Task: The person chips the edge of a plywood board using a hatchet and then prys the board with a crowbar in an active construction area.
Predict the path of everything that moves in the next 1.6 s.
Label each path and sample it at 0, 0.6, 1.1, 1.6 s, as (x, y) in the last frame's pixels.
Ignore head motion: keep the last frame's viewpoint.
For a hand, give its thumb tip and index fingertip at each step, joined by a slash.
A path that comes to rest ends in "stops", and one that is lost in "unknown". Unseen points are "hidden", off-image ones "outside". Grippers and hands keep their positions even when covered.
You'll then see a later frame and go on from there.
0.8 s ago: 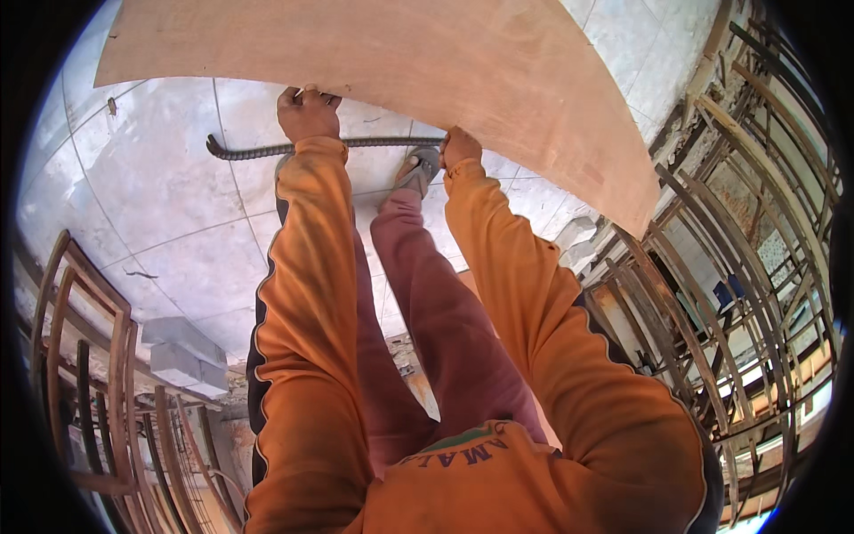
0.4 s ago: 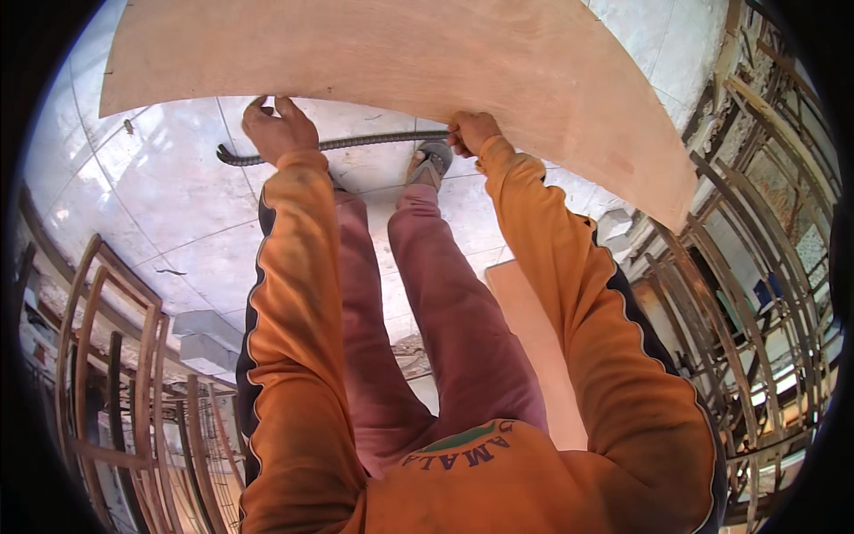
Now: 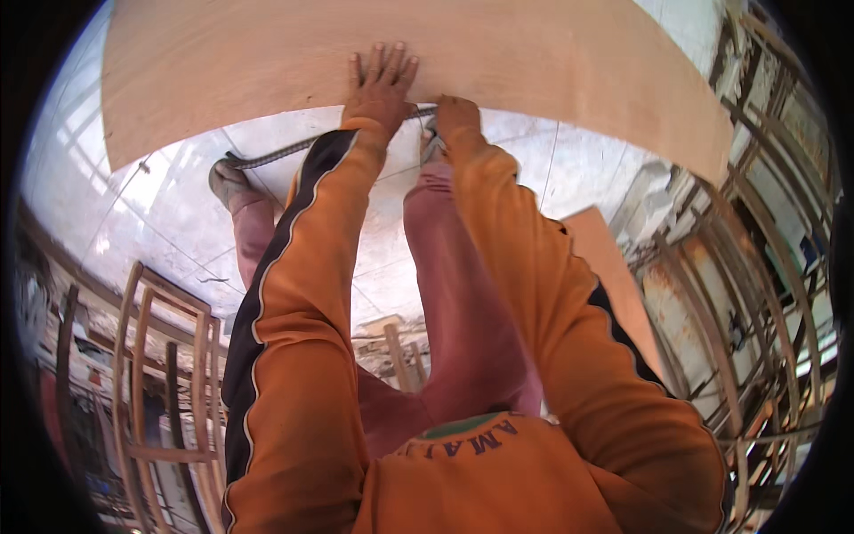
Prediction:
large thin plywood sheet: (420, 47) (394, 71) (405, 77) (396, 72)
left hand: (412, 115)/(418, 70) (417, 99)/(416, 61) stops
right hand: (430, 115)/(437, 118) (453, 109)/(460, 108) (446, 107)/(452, 107) (446, 91)/(453, 101)

